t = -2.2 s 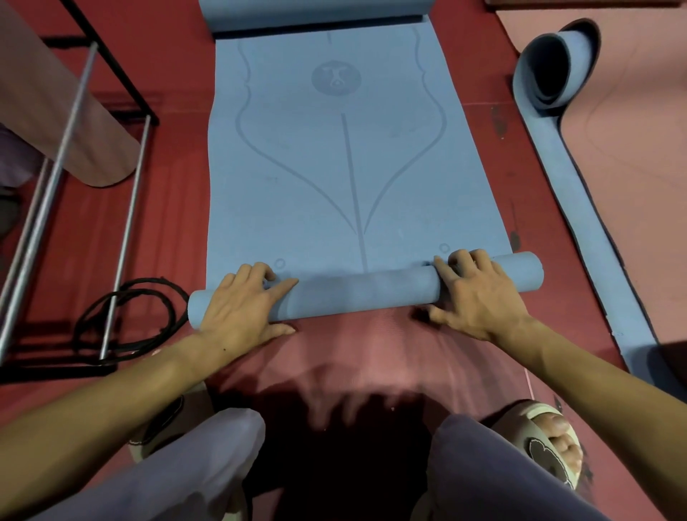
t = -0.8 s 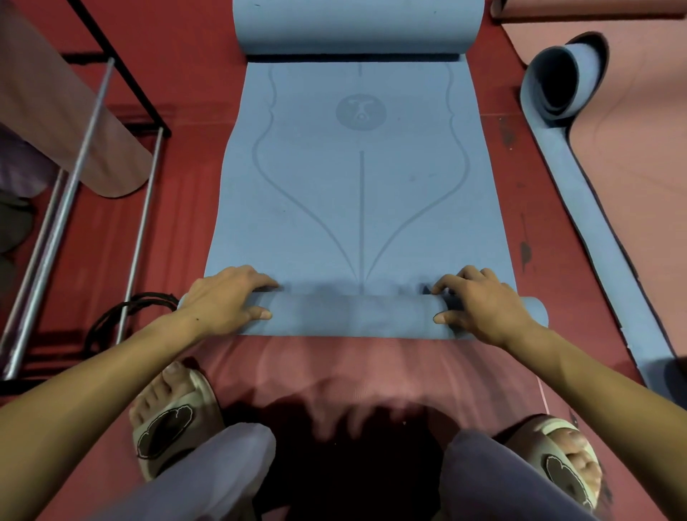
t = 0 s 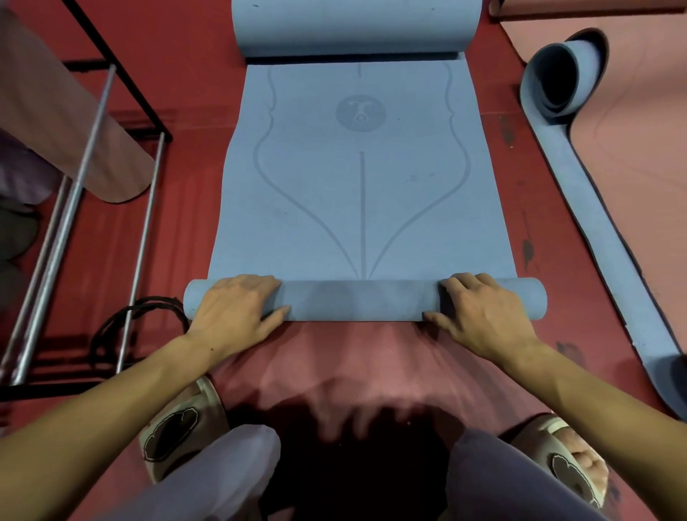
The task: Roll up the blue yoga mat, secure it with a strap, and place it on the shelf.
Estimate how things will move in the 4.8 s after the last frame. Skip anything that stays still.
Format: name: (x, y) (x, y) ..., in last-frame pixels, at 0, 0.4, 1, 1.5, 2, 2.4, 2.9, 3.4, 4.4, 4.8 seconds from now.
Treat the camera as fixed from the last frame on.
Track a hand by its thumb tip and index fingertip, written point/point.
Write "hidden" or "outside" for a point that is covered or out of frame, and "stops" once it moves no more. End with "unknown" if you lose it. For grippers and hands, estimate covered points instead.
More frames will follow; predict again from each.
blue yoga mat with printed lines and logo: (362, 183) (362, 182) (362, 179) (362, 173) (361, 171) (364, 181) (365, 189) (364, 184) (361, 172) (363, 168)
left hand: (285, 306)/(272, 293) (284, 312)/(277, 277) (281, 301)/(272, 274) (265, 304)/(265, 260) (261, 303)/(268, 260) (271, 319)/(281, 277) (273, 324)/(289, 279) (272, 302)/(283, 273) (290, 316)/(283, 263) (277, 313)/(279, 259)
right hand: (431, 315)/(453, 297) (433, 312)/(451, 288) (436, 302)/(457, 287) (425, 307)/(446, 265) (438, 297)/(456, 261) (444, 317)/(455, 287) (443, 320)/(451, 291) (448, 295)/(453, 279) (428, 301)/(444, 272) (432, 301)/(444, 264)

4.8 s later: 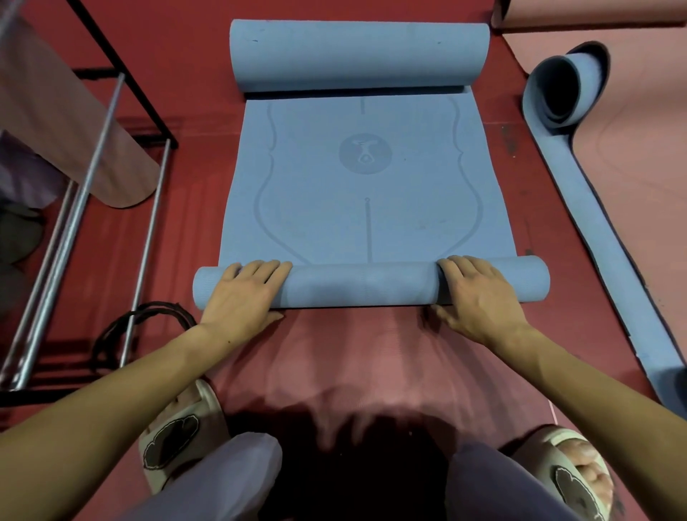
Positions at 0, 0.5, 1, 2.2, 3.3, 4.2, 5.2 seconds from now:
blue yoga mat with printed lines and logo: (367, 177) (367, 180) (371, 205) (370, 192) (370, 188) (370, 183) (375, 224)
left hand: (280, 320)/(283, 267) (289, 313)/(290, 270) (289, 338)/(305, 297) (288, 292)/(294, 278) (284, 320)/(284, 269) (286, 310)/(277, 265) (282, 347)/(291, 300)
right hand: (436, 311)/(448, 273) (440, 307)/(447, 273) (447, 323)/(446, 292) (419, 291)/(437, 276) (414, 303)/(444, 267) (427, 298)/(447, 259) (435, 323)/(444, 276)

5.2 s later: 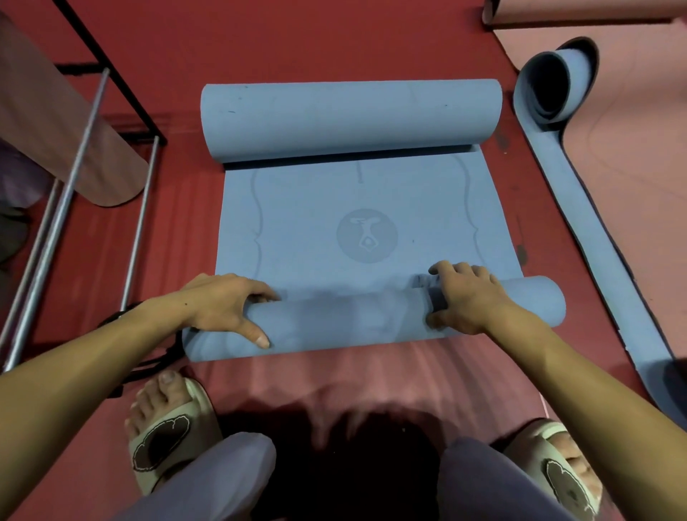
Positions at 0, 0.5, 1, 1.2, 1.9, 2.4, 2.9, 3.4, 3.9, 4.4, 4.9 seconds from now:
blue yoga mat with printed lines and logo: (366, 220) (366, 213) (364, 206) (365, 205) (363, 197) (363, 193) (363, 193) (366, 226) (367, 235) (368, 231) (367, 222)
left hand: (273, 345)/(282, 298) (272, 314)/(291, 280) (263, 287)/(298, 273) (280, 296)/(301, 271) (301, 308)/(294, 260) (297, 293)/(284, 255) (282, 306)/(288, 251) (272, 341)/(295, 292) (275, 342)/(294, 283) (275, 316)/(280, 274) (268, 282)/(272, 266)
right hand: (427, 320)/(436, 272) (431, 288)/(428, 271) (402, 301)/(428, 271) (403, 297)/(427, 275) (404, 300)/(428, 259) (418, 294)/(437, 251) (424, 296)/(436, 244) (424, 328)/(432, 281) (432, 332)/(421, 278) (428, 299)/(422, 264) (431, 272)/(431, 254)

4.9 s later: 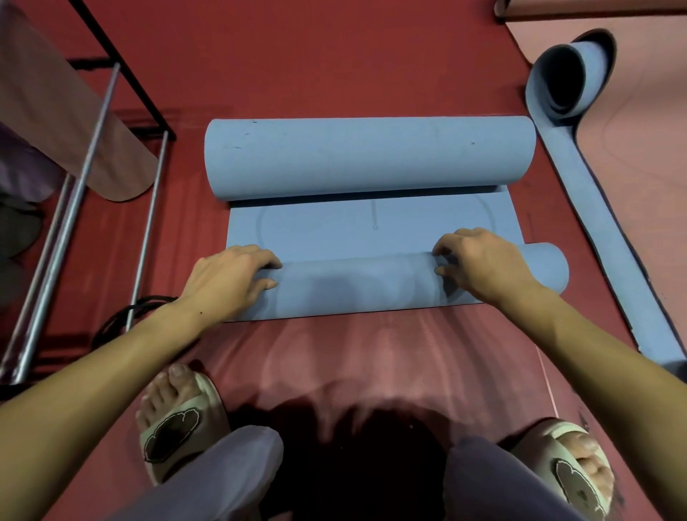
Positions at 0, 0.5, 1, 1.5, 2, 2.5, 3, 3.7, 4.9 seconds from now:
blue yoga mat with printed lines and logo: (377, 218) (377, 214) (375, 212) (376, 208) (376, 219) (377, 257) (377, 253) (374, 229) (375, 222)
left hand: (276, 277)/(281, 262) (300, 281)/(283, 258) (286, 308)/(273, 246) (281, 309)/(273, 245) (284, 315)/(275, 271) (272, 346)/(287, 300) (273, 330)/(292, 275) (291, 308)/(296, 259) (291, 291)/(290, 249)
right hand: (441, 269)/(441, 251) (413, 277)/(435, 251) (413, 288)/(441, 244) (423, 297)/(435, 234) (431, 296)/(432, 240) (438, 327)/(423, 280) (431, 308)/(429, 264) (425, 303)/(417, 251) (426, 286)/(435, 246)

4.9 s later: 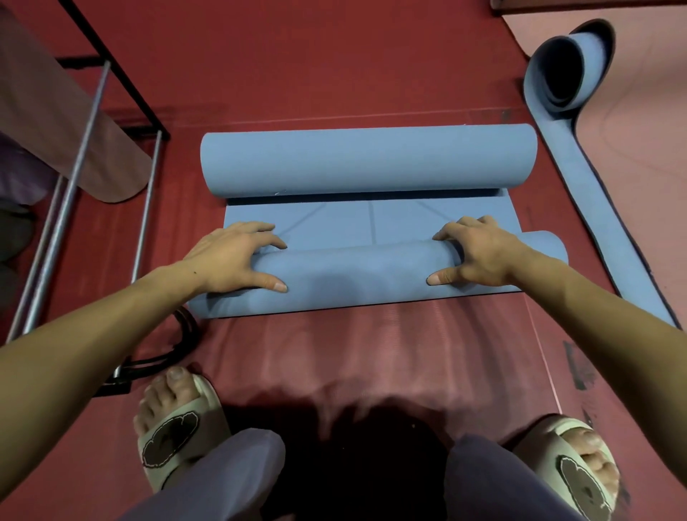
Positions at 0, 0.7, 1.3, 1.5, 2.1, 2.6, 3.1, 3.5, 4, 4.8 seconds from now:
blue yoga mat with printed lines and logo: (374, 219) (372, 212) (371, 206) (371, 204) (370, 208) (381, 261) (380, 264) (378, 251) (377, 240) (376, 234)
left hand: (289, 291)/(287, 248) (284, 271)/(296, 249) (305, 294)/(290, 241) (300, 291)/(284, 236) (285, 296)/(279, 241) (272, 337)/(277, 298) (276, 347)/(289, 287) (306, 329)/(315, 267) (313, 297)/(319, 256) (313, 307)/(308, 246)
right hand: (426, 284)/(435, 242) (424, 263)/(435, 229) (417, 264)/(433, 226) (413, 285)/(430, 225) (420, 278)/(436, 226) (427, 325)/(438, 282) (428, 333)/(423, 276) (429, 315)/(423, 243) (424, 276)/(417, 241) (424, 243)/(426, 235)

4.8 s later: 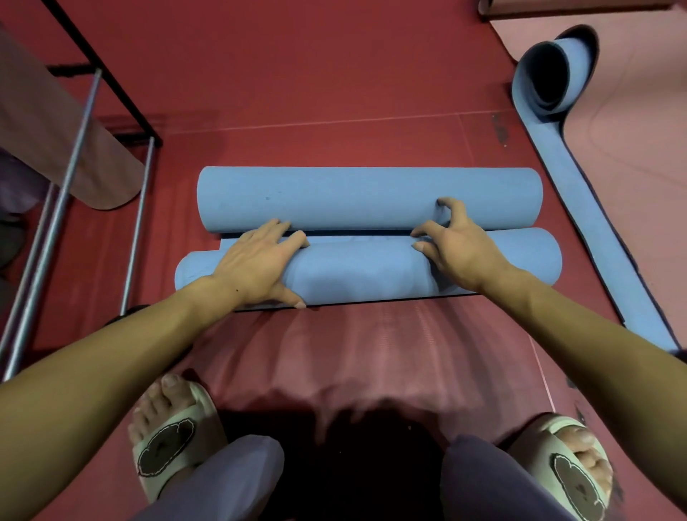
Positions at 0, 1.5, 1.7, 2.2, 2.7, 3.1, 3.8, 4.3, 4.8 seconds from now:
blue yoga mat with printed lines and logo: (369, 237) (368, 250) (375, 276) (372, 258) (372, 252) (374, 253) (372, 250) (368, 238) (368, 232)
left hand: (308, 311)/(302, 251) (308, 318)/(309, 266) (307, 349)/(306, 298) (307, 344)/(316, 280) (307, 335)/(318, 263) (309, 328)/(318, 264) (320, 307)/(322, 261) (323, 315)/(319, 243) (320, 305)/(314, 236)
right hand: (417, 246)/(418, 238) (417, 310)/(407, 252) (430, 337)/(417, 289) (430, 334)/(406, 269) (429, 326)/(411, 256) (423, 308)/(408, 251) (419, 265)/(405, 240) (414, 309)/(404, 233) (408, 282)/(413, 221)

